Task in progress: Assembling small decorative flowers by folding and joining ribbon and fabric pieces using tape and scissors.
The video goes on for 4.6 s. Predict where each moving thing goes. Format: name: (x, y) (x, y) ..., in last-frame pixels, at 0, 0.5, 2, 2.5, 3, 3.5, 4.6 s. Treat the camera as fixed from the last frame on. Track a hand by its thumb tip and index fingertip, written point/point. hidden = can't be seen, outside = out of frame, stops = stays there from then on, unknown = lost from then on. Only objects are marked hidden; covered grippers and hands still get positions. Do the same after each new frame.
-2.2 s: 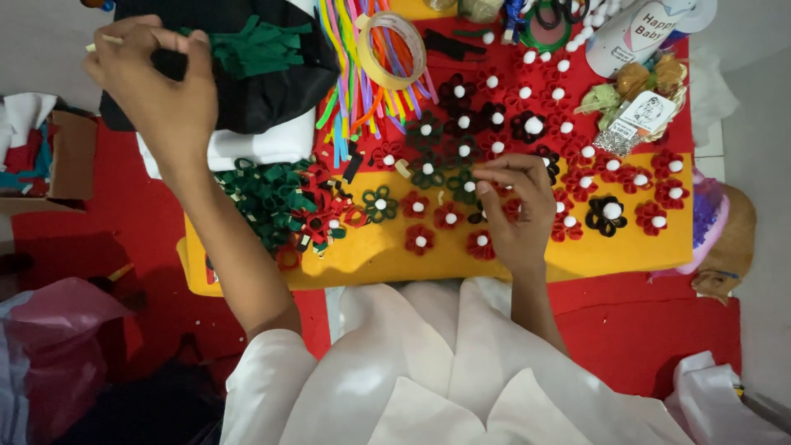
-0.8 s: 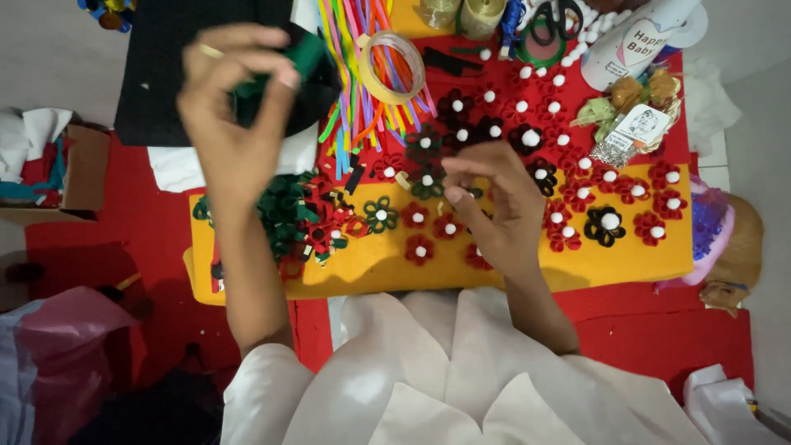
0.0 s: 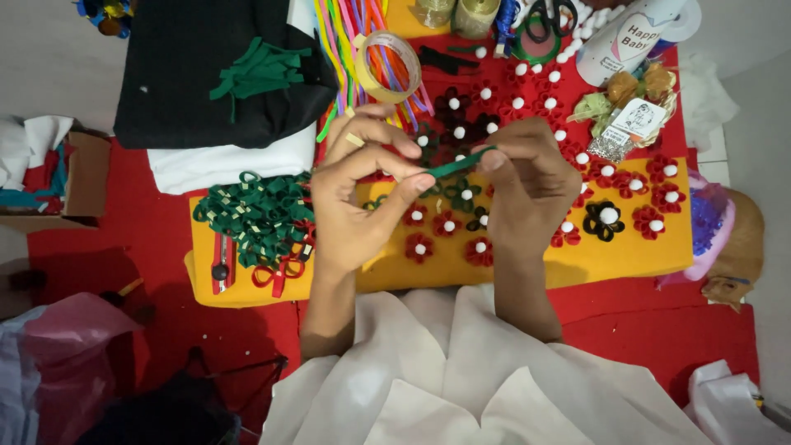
green felt strip: (457, 164) (460, 202) (455, 238) (454, 229) (435, 199) (442, 199) (450, 182)
left hand: (432, 183)/(418, 181) (448, 208)/(457, 179) (452, 246)/(460, 228) (454, 245)/(454, 225) (446, 217)/(440, 192) (453, 220)/(445, 195) (448, 224)/(444, 156)
right hand: (482, 155)/(488, 153) (470, 193)/(470, 187) (432, 191)/(420, 175) (460, 183)/(469, 177) (464, 198)/(475, 194) (457, 190)/(469, 182) (466, 180)/(472, 179)

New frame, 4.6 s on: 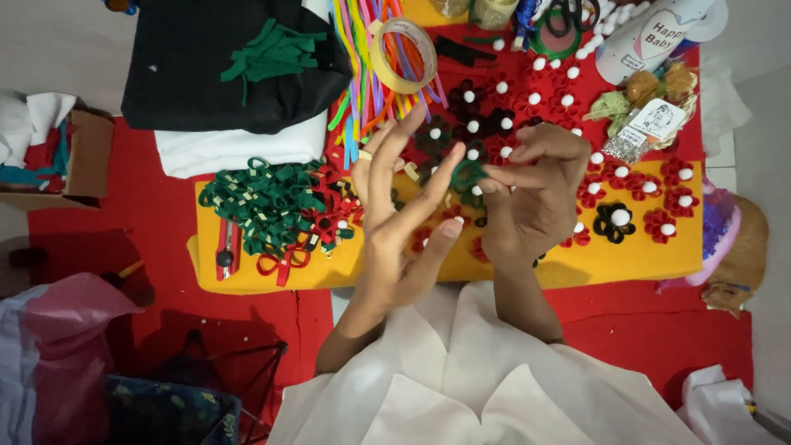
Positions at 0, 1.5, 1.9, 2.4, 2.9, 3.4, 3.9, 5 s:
green felt strip: hidden hidden hidden (395, 154) (427, 195) (430, 187) (413, 191) (420, 192)
left hand: (465, 219)/(463, 148) (247, 94)/(220, 83) (209, 57)/(206, 54) (362, 150)/(368, 140) (428, 192)/(433, 175) (412, 179)/(433, 165) (417, 198)/(423, 190) (429, 200)/(431, 188)
right hand: (484, 174)/(490, 173) (473, 155)/(474, 150) (485, 151)/(487, 146) (429, 180)/(432, 146) (434, 194)/(449, 185) (435, 193)/(452, 185) (458, 171)/(462, 157) (460, 177)/(469, 169)

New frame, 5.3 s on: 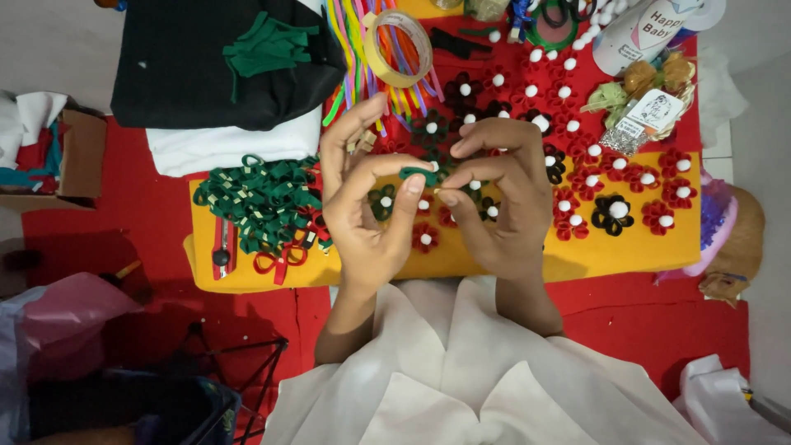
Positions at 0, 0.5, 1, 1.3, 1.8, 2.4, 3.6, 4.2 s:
green felt strip: (418, 174) (425, 175) (432, 169) (435, 171) (440, 161) (411, 174) hidden hidden
green felt strip: hidden hidden hidden hidden hidden hidden (188, 74) (425, 132)
left hand: (426, 179)/(425, 169) (436, 183)/(430, 170) (443, 179)/(440, 163) (445, 179)/(443, 164) (432, 184)/(423, 131) (413, 177)/(407, 164) (203, 104)/(204, 108) (411, 157)/(402, 151)
right hand: (438, 189)/(452, 183) (439, 177)/(456, 166) (448, 166)/(457, 158) (449, 173)/(460, 165) (454, 167)/(465, 163) (417, 175)/(425, 168) (454, 139)/(459, 123) (436, 152)/(448, 110)

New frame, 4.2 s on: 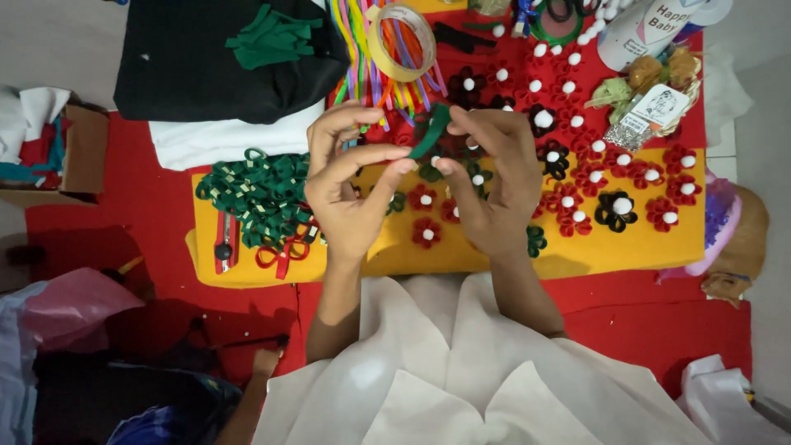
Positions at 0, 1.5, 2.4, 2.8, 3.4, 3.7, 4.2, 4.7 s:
green felt strip: (431, 131) (451, 153) (417, 161) (428, 158) (437, 153) (443, 159) (433, 171) (429, 168)
left hand: (417, 155)/(408, 149) (447, 158)/(437, 153) (415, 172)/(417, 171) (424, 173)/(422, 172) (437, 168)/(432, 170) (448, 175)/(439, 175) (447, 172)/(441, 157) (432, 163)/(435, 157)
right hand: (443, 150)/(456, 109) (456, 150)/(454, 136) (439, 145)/(429, 140) (436, 154)/(432, 156) (447, 164)/(476, 134) (456, 161)/(479, 145) (447, 168)/(462, 154) (456, 165)/(457, 164)

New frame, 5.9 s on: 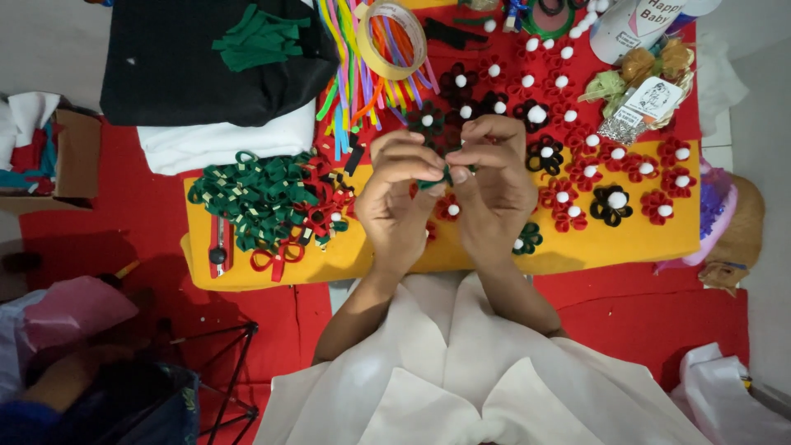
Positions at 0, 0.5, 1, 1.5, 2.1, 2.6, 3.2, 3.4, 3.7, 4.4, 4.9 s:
green felt strip: (434, 180) (425, 169) (418, 174) (433, 161) (401, 182) hidden hidden hidden hidden hidden hidden
green felt strip: hidden hidden hidden hidden hidden hidden hidden (222, 22) (239, 69) (406, 143) (431, 164)
left hand: (450, 174)/(442, 173) (437, 173)/(425, 151) (412, 187)/(415, 188) (424, 220)/(405, 168) (395, 187)/(399, 165) (265, 163)/(215, 135) (253, 55)/(241, 53) (221, 35)/(212, 30) (243, 54)/(223, 49) (403, 131)/(394, 136) (421, 153)/(424, 156)
right hand: (453, 161)/(450, 158) (442, 161)/(445, 166) (434, 166)/(437, 169) (446, 156)/(451, 154) (414, 183)/(414, 174) (472, 151)/(465, 144) (483, 153)/(480, 146) (482, 153)/(479, 147) (464, 167)/(466, 151) (418, 167)/(423, 168) (450, 154)/(443, 150)

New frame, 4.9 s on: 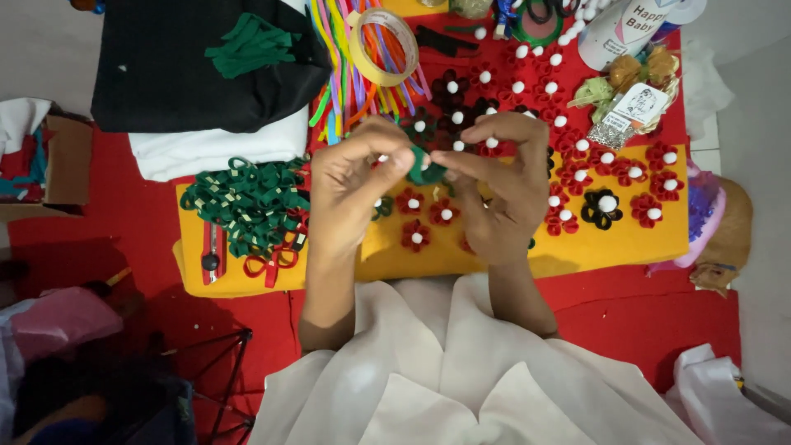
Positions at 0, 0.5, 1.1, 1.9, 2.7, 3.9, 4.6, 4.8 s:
green felt strip: (424, 167) (432, 191) (429, 178) (393, 165) (423, 167) (437, 154) (426, 168) (348, 179)
left hand: (414, 156)/(417, 159) (432, 185)/(429, 186) (447, 188)/(433, 139) (400, 174)/(407, 169) (432, 170)/(432, 161) (434, 161)/(424, 126) (424, 176)/(418, 172) (348, 181)/(340, 184)
right hand: (443, 157)/(436, 153) (439, 173)/(444, 166) (444, 169)/(449, 164) (437, 161)/(435, 145) (442, 166)/(444, 165) (459, 153)/(456, 149) (435, 177)/(445, 167) (437, 178)/(435, 158)

